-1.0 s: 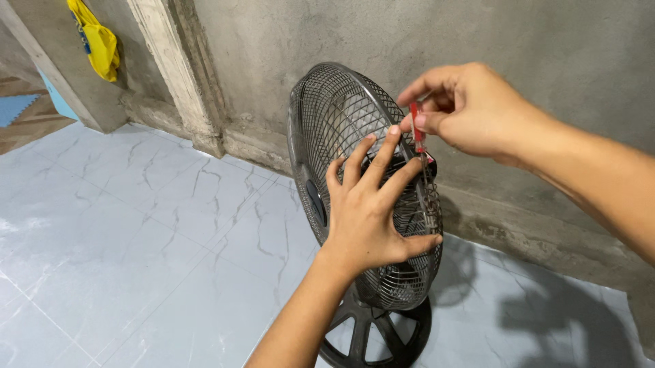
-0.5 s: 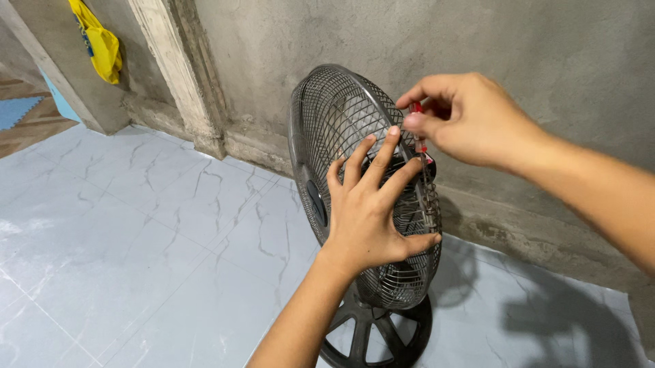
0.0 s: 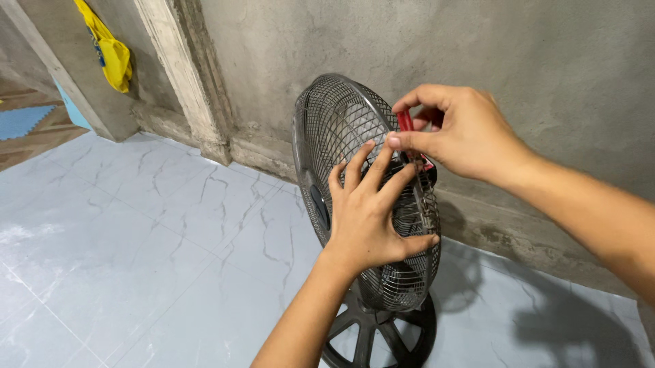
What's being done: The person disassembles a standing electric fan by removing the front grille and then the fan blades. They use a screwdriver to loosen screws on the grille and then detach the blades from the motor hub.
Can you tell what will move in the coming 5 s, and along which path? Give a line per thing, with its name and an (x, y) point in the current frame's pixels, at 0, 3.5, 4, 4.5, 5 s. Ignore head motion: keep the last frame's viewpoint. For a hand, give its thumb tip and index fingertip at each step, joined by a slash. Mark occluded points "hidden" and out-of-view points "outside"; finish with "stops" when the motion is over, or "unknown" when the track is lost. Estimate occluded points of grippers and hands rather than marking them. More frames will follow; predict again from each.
red-handled screwdriver: (412, 153) outside (490, 182) (450, 175) (432, 178)
right hand: (402, 137)/(401, 115) outside (498, 161)/(516, 129) (447, 161)/(454, 135) (417, 158)/(422, 138)

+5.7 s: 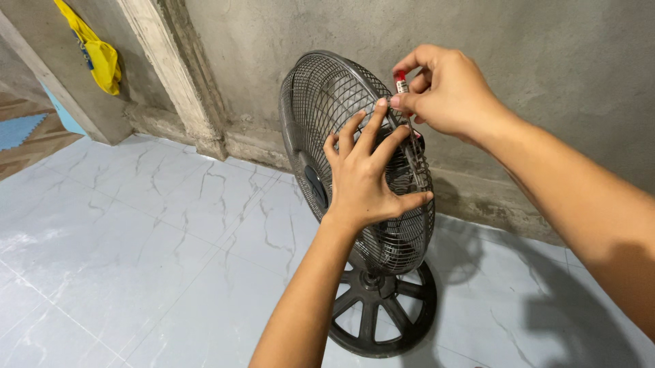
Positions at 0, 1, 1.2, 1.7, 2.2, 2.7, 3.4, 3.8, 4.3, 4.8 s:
right hand: (396, 103)/(399, 76) (395, 98)/(396, 79) (394, 94)/(399, 72) (388, 96)/(385, 77) (390, 96)/(387, 74) (391, 95)/(386, 74) (387, 98)/(384, 71) (387, 91)/(389, 81) (390, 94)/(385, 79) (392, 95)/(385, 78)

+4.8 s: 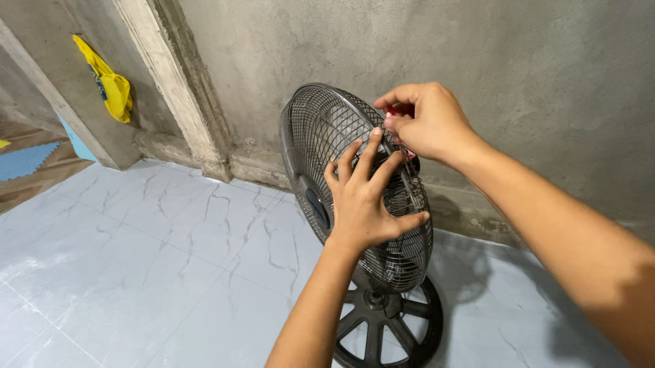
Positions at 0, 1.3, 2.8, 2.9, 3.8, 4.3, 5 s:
red-handled screwdriver: (399, 141) (394, 124) (392, 123) (394, 123) (389, 121) (391, 120) (407, 115)
right hand: (386, 121)/(379, 106) (384, 124)/(384, 103) (386, 127)/(383, 103) (389, 126)/(384, 105) (383, 127)/(378, 106) (385, 127)/(381, 96) (406, 104)/(396, 74)

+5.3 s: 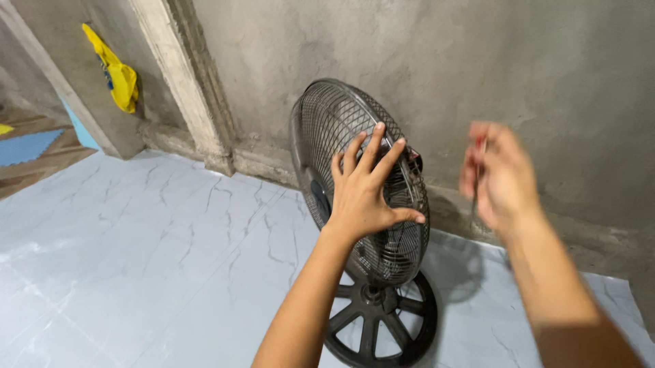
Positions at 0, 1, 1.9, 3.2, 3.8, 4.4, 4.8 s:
red-handled screwdriver: (478, 169) (409, 235) (491, 224) hidden hidden hidden hidden
front wire fan grille: (336, 186) (347, 173) (370, 177) (392, 194) (403, 191) (376, 178) (393, 183)
black standing fan with metal blades: (389, 218) (383, 184) (401, 187) (404, 194) (397, 187) (388, 192) (389, 194)
left hand: (422, 222)/(400, 143) (326, 233)/(359, 231) (330, 223)/(342, 229) (298, 224)/(312, 224) (310, 242)/(313, 238) (271, 202)/(287, 200) (274, 209)/(287, 204)
right hand: (472, 151)/(467, 132) (392, 230)/(404, 207) (476, 223)/(486, 214) (374, 258)/(382, 251) (400, 244)/(401, 241) (501, 194)/(494, 189) (534, 210)/(519, 215)

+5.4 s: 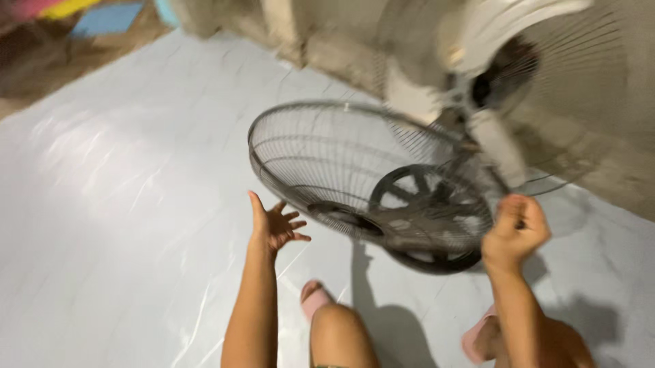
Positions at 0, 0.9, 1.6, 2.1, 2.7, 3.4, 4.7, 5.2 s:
red-handled screwdriver: (520, 223) hidden (428, 268) (419, 211) (400, 205) (437, 214) (457, 227) (474, 218)
front wire fan grille: (370, 189) (315, 233) (318, 236) stops
black standing fan with metal blades: (466, 112) (466, 112) (466, 112) (466, 112) (466, 112) (466, 112) (449, 119) (449, 126)
left hand: (248, 189)/(287, 201) (284, 281)/(268, 262) (283, 275)/(274, 287) (390, 193)/(387, 182) (401, 209)/(407, 215) (427, 219)/(432, 210) (485, 136)/(423, 104) (440, 152)/(417, 89)
right hand: (515, 193)/(503, 207) (372, 274)/(372, 264) (413, 261)/(412, 264) (426, 192)/(412, 195) (512, 184)/(520, 182) (454, 217)/(452, 204) (456, 231)/(461, 228) (471, 223)/(474, 215)

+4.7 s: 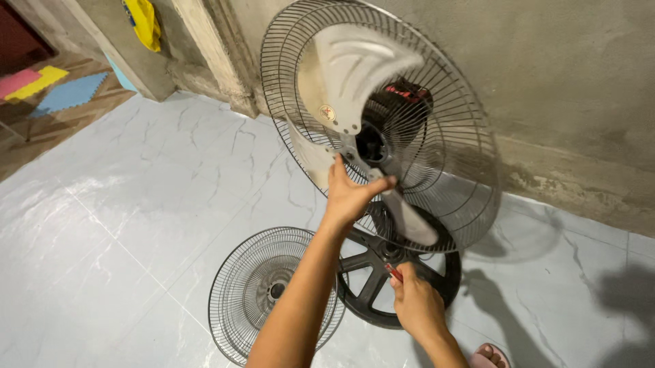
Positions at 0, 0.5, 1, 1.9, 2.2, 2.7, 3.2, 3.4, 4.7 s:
red-handled screwdriver: (395, 273) (403, 265) (405, 256) (444, 264) (419, 280) (498, 265) (389, 266) (357, 275) (313, 257)
black standing fan with metal blades: (379, 158) (383, 165) (386, 165) (373, 167) (374, 164) (379, 164) (378, 154) (378, 154) (396, 155)
left hand: (391, 182)/(336, 153) (359, 200)/(328, 139) (364, 195)/(326, 137) (345, 160)/(340, 163) (341, 158)/(344, 172) (351, 162)/(353, 173) (371, 262)/(383, 265) (341, 257)/(355, 265) (305, 246)/(319, 248)
right hand: (393, 278)/(400, 273) (400, 271)/(404, 261) (403, 260)/(406, 251) (427, 240)/(443, 256) (402, 256)/(422, 257) (506, 270)/(484, 260) (384, 298)/(380, 271) (415, 287)/(407, 274) (389, 199)/(389, 197)

